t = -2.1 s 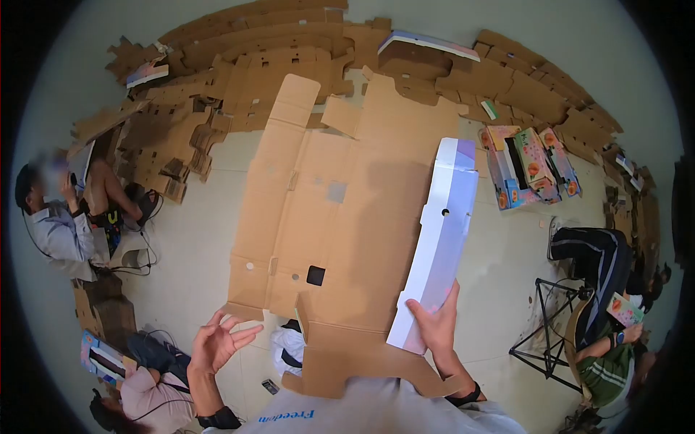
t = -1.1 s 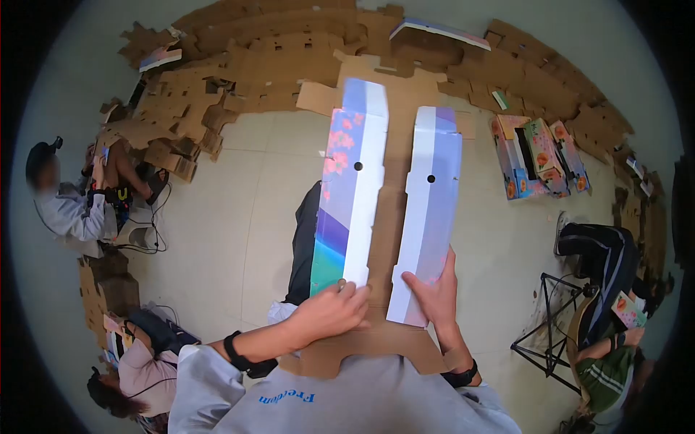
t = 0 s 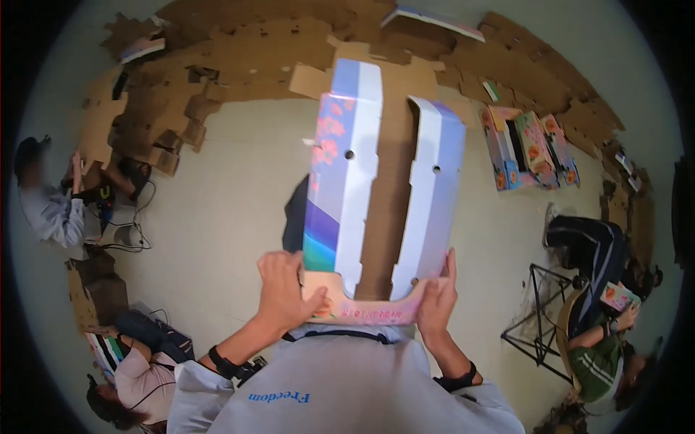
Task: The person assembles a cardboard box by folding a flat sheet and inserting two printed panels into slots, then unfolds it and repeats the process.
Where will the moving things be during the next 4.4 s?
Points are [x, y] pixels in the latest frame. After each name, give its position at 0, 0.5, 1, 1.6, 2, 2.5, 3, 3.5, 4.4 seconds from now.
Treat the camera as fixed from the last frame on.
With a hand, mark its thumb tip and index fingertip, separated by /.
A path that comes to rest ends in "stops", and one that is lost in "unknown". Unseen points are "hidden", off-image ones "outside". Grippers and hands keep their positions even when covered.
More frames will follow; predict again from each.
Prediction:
left hand: [322, 289]/[302, 252] [322, 285]/[315, 267] [322, 286]/[305, 289] [329, 287]/[311, 286] [338, 291]/[317, 290] [316, 295]/[293, 278] [312, 297]/[301, 278] [323, 305]/[313, 288] [307, 276]/[308, 259]
right hand: [430, 275]/[450, 252] [430, 267]/[445, 243] [427, 276]/[436, 269] [425, 278]/[438, 254] [425, 264]/[436, 247] [430, 265]/[434, 255] stops

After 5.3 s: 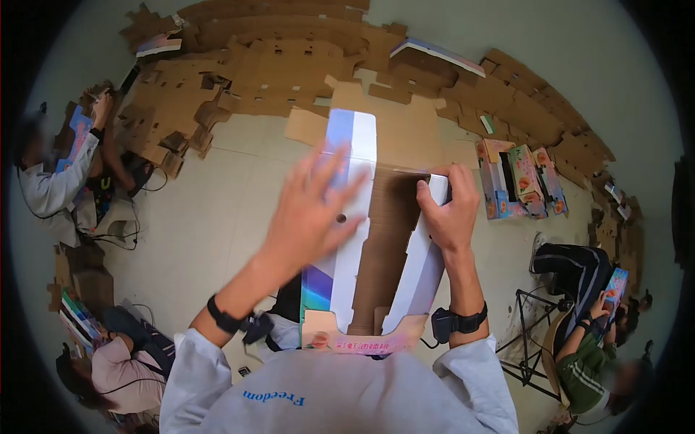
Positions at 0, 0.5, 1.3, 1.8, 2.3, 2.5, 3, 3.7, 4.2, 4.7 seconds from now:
printed cardboard peach box: [380, 239] [384, 241] [386, 233] [383, 260] [385, 263] [383, 262] [384, 261] [380, 262] [381, 261] [378, 257]
left hand: [355, 211]/[362, 178] [373, 169]/[357, 167] [317, 104]/[337, 109] [343, 170]/[358, 161] [346, 162]/[359, 158] [345, 162]/[363, 156] [337, 160]/[352, 153] [331, 172]/[343, 158] [332, 177]/[346, 162] [326, 176]/[334, 155]
right hand: [421, 187]/[434, 175] [471, 168]/[460, 163] [478, 154]/[459, 144] [456, 179]/[447, 179] [460, 187]/[450, 184] [457, 188]/[449, 185] [465, 184]/[457, 180] [477, 180]/[475, 178] [458, 173]/[458, 173] [436, 226]/[438, 208]

